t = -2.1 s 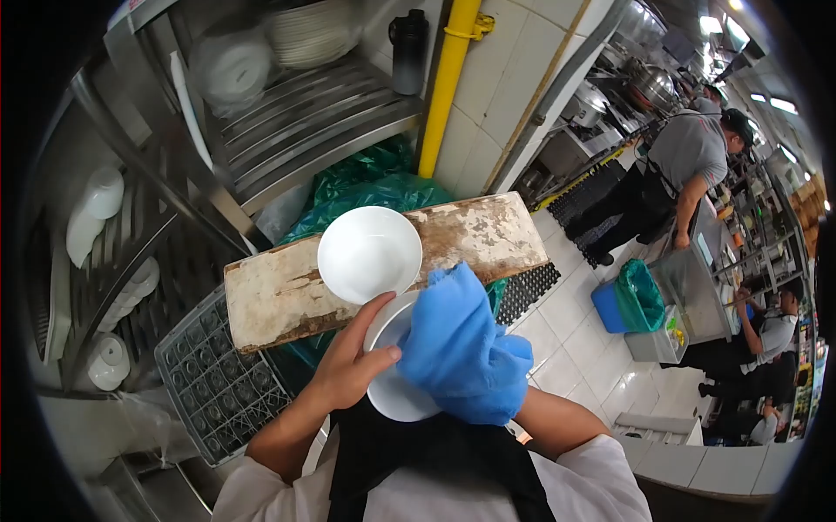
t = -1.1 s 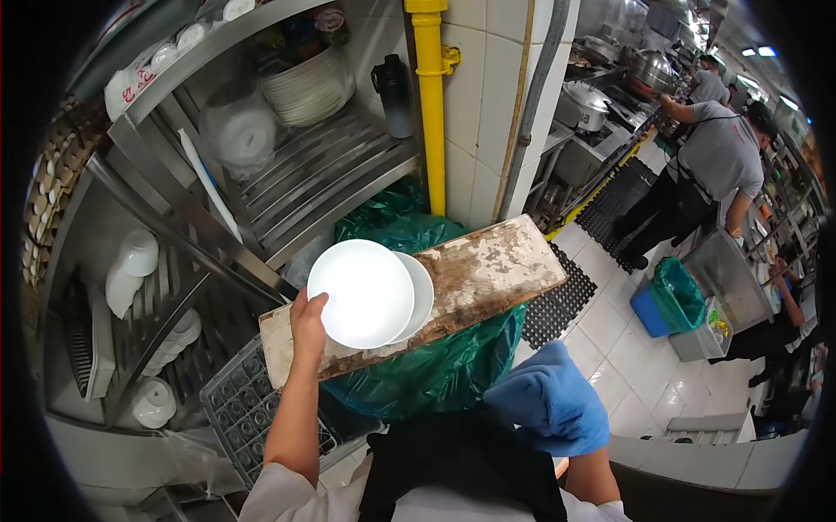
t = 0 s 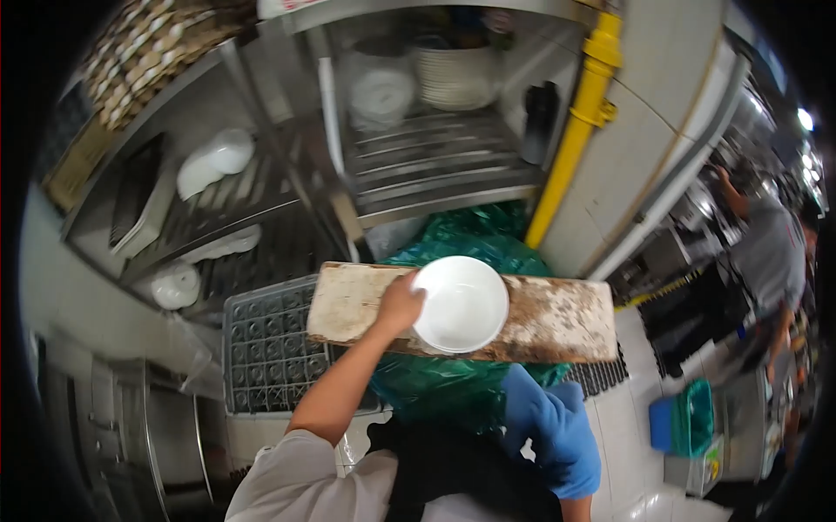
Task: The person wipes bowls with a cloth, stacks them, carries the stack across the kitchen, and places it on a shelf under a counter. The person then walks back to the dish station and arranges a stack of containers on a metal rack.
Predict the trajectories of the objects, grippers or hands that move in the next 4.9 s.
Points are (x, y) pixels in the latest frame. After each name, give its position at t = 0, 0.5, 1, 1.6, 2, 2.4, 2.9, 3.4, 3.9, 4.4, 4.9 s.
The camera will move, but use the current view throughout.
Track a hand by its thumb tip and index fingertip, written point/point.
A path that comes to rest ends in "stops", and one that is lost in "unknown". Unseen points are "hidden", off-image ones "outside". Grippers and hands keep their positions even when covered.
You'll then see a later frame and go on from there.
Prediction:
blue cloth: (554, 428) (549, 415) (373, 366) (337, 350) (343, 353) (365, 366) (409, 353) (328, 323) (320, 367) (323, 317) (330, 300)
white bowl: (231, 150) (231, 150) (231, 150) (230, 147) (233, 150) (218, 187) (223, 273) (289, 362) (248, 320) (243, 291) (253, 305)
left hand: (422, 288)/(419, 271) (337, 262)/(331, 251) (236, 191)/(234, 188) (229, 153)/(234, 161) (242, 154)/(244, 158) (219, 179)/(223, 181) (227, 295)/(224, 278) (325, 391)/(329, 371) (234, 327)/(267, 291) (293, 344)/(299, 308) (281, 337)/(291, 314)
right hand: (531, 419)/(534, 376) (512, 415)/(505, 378) (364, 359)/(338, 327) (315, 316)/(312, 291) (323, 319)/(310, 294) (323, 338)/(331, 317) (396, 345)/(368, 313) (318, 344)/(277, 271) (267, 320)/(298, 248) (302, 333)/(302, 292) (278, 277)/(288, 227)

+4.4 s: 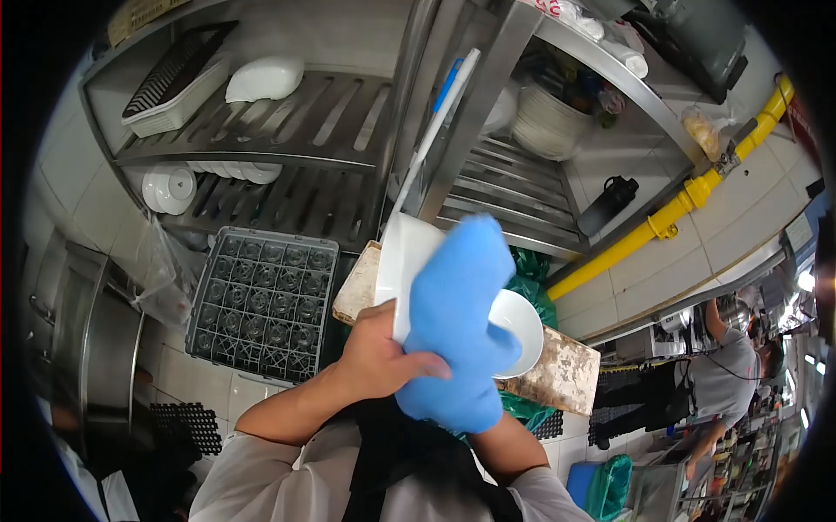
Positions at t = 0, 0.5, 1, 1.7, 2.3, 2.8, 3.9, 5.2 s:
blue cloth: (457, 326) (476, 313) (497, 373) (585, 432) (522, 423) (540, 393) (503, 413) (527, 446)
white bowl: (402, 271) (417, 295) (449, 289) (517, 363) (508, 350) (499, 361) (493, 384) (524, 427)
left hand: (442, 352)/(444, 310) (414, 336)/(420, 310) (424, 340)/(419, 311) (455, 319)/(484, 312) (447, 318)/(461, 329) (456, 375)/(473, 316) (466, 393)/(483, 344) (487, 380)/(496, 366)
right hand: (424, 335)/(433, 289) (425, 266)/(442, 213) (522, 328)/(537, 277) (550, 416)/(578, 364) (505, 390)/(530, 384) (535, 356)/(531, 353) (476, 401)/(479, 381) (510, 400)/(509, 379)

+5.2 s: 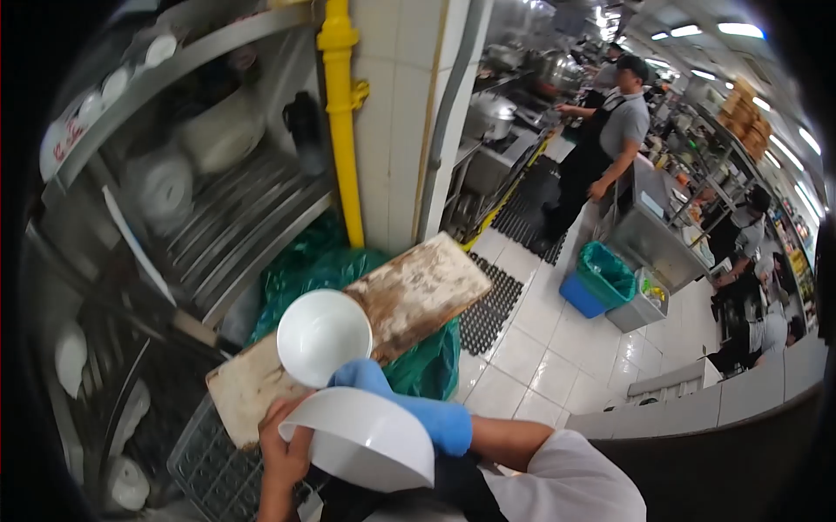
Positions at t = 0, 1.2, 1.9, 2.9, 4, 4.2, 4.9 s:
blue cloth: (421, 415) (442, 413) (447, 381) (400, 370) (236, 227) stops
stack of white bowls: (324, 337) (324, 337) (324, 338) (308, 404) (310, 452) (391, 451) (576, 423)
white bowl: (359, 438) (321, 334) (319, 336) (300, 410) (304, 460) (387, 462) (584, 429)
left hand: (311, 420)/(311, 397) (282, 343)/(269, 328) (294, 344)/(282, 336) (295, 451)/(290, 422) (276, 463)/(280, 437) (350, 458)/(355, 414) (612, 362)/(607, 380)
right hand: (353, 407)/(341, 387) (391, 434)/(389, 429) (380, 406)/(360, 393) (333, 391)/(332, 386) (350, 402)/(330, 405) (455, 409)/(421, 406) (625, 404)/(600, 390)

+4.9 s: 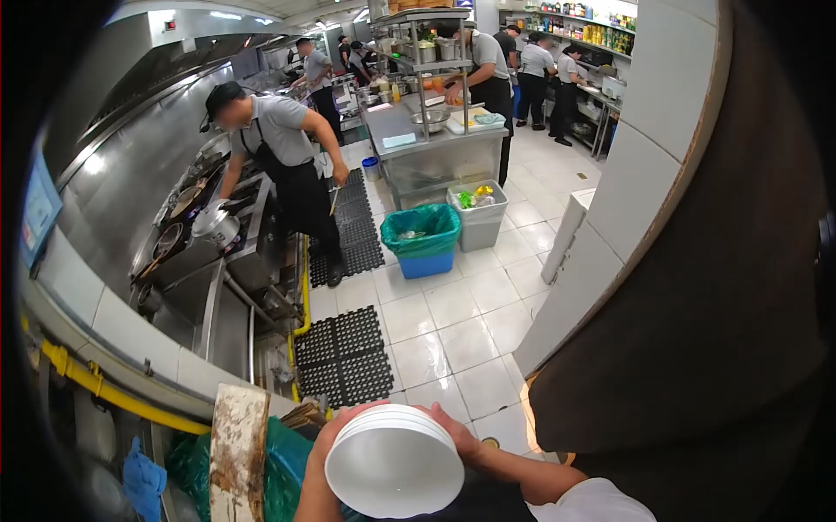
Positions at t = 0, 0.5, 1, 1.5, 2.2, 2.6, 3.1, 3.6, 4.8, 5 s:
stack of white bowls: (395, 461) (417, 331) (466, 240) (488, 191) (528, 157) (545, 136) (561, 120) (577, 121) (559, 93) (555, 89)
white bowl: (393, 470) (414, 330) (465, 235) (490, 185) (527, 151) (546, 130) (560, 114) (577, 117) (559, 89) (556, 84)
left hand: (344, 403)/(383, 403) (389, 264)/(420, 276) (469, 189)/(483, 200) (479, 152)/(493, 162) (531, 122)/(540, 136) (543, 105)/(550, 116) (557, 100)/(565, 106) (576, 100)/(581, 107) (548, 78)/(553, 82) (544, 75)/(548, 78)
right hand: (433, 401)/(397, 409) (460, 282)/(435, 290) (512, 218)/(491, 219) (517, 169)/(499, 173) (558, 157)/(544, 158) (569, 132)/(556, 134) (579, 113)/(570, 116) (594, 122)/(586, 124) (564, 87)/(559, 90) (558, 81)/(554, 85)

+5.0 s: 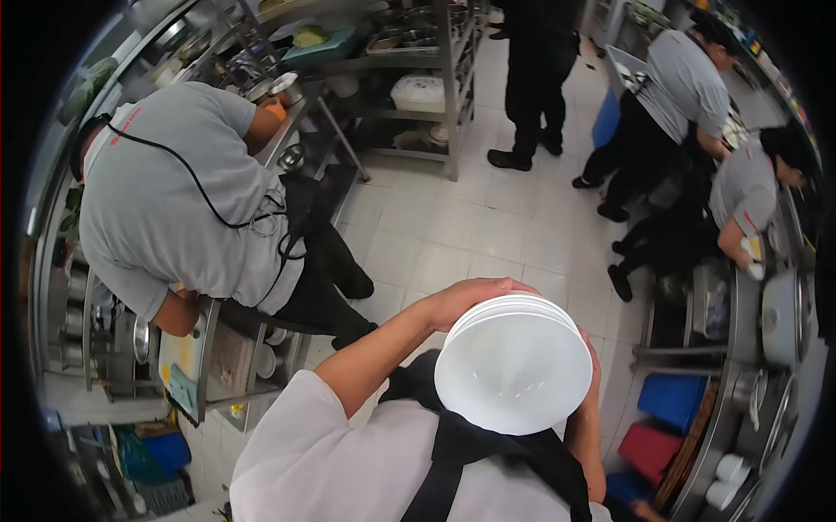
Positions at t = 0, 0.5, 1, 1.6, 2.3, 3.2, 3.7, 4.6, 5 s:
stack of white bowls: (515, 365) (526, 221) (519, 156) (525, 133) (526, 128) (448, 121) (407, 135) (396, 171) (373, 172)
white bowl: (515, 373) (528, 225) (523, 157) (525, 133) (526, 128) (451, 121) (414, 132) (401, 169) (376, 171)
left hand: (514, 278)/(539, 295) (482, 160)/(513, 172) (470, 110)/(494, 120) (479, 134)/(472, 138) (469, 103)/(486, 113) (407, 95)/(423, 105) (341, 131)/(350, 141) (304, 170)/(306, 171) (310, 156)/(313, 162)
right hand: (587, 331)/(564, 319) (591, 196)/(556, 181) (555, 153)/(532, 147) (564, 103)/(539, 106) (552, 119)/(524, 115) (469, 123)/(459, 128) (424, 126)/(418, 131) (407, 162)/(406, 167) (385, 164)/(384, 168)

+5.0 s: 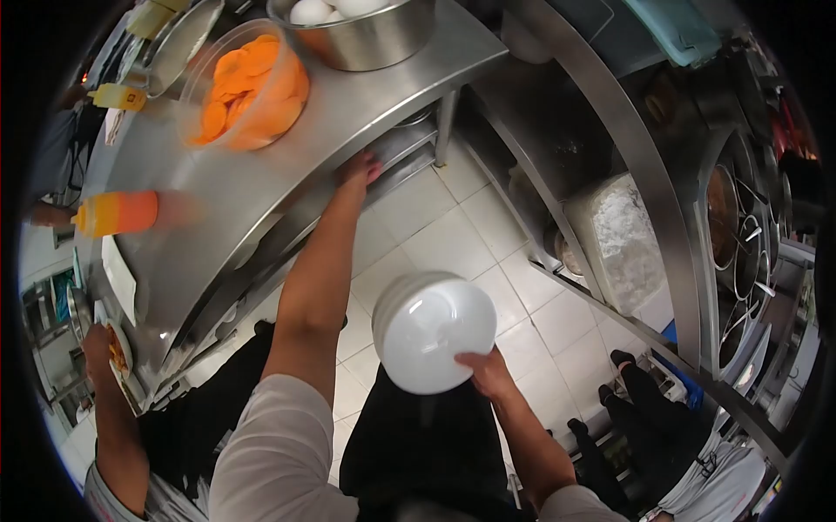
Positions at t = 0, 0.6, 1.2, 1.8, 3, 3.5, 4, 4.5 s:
stack of white bowls: (435, 333) (357, 182) hidden hidden hidden hidden hidden hidden
white bowl: (439, 337) (357, 179) hidden hidden hidden hidden hidden hidden
left hand: (362, 139)/(364, 145) (367, 414)/(362, 409) (420, 449)/(418, 444) (431, 485)/(439, 479) (404, 492)/(406, 487) (335, 521)/(333, 520) (249, 495)/(252, 492) (173, 444)/(176, 439)
right hand: (459, 354)/(457, 331) (364, 184)/(380, 160) (451, 350)/(468, 327) (435, 325)/(431, 317) (325, 514)/(322, 507) (272, 480)/(272, 472) (227, 444)/(230, 438) (183, 403)/(186, 399)

